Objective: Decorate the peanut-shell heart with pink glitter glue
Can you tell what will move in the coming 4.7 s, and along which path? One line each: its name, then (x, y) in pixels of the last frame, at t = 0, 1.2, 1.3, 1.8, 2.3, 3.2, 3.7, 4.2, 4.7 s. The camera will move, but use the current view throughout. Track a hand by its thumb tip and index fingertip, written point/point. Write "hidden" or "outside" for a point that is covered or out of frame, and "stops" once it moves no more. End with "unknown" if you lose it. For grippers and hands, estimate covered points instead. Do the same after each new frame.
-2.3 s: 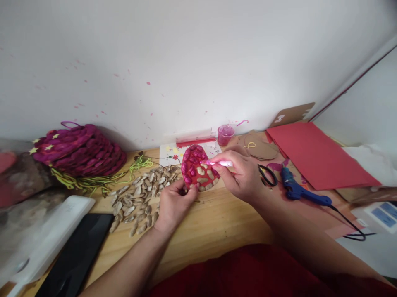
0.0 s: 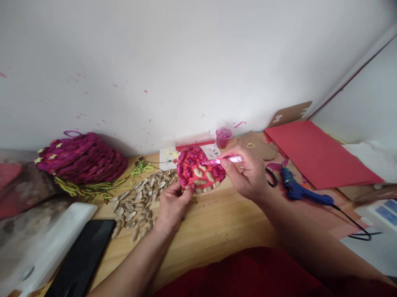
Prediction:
pink and white glitter glue pen: (227, 160) (221, 164) (221, 165) (214, 170) (215, 170) (215, 171) (214, 169) (219, 167) (216, 168)
left hand: (198, 183)/(197, 181) (195, 184)/(195, 183) (195, 184)/(194, 184) (192, 187)/(192, 190) (191, 187)/(192, 190) (191, 187)/(192, 190) stops
right hand: (223, 159)/(220, 161) (218, 164)/(215, 166) (217, 164)/(215, 167) (211, 171)/(209, 173) (209, 172)/(207, 173) (209, 173)/(207, 174) (211, 171)/(209, 173) (213, 169)/(210, 170) (213, 169)/(210, 169)

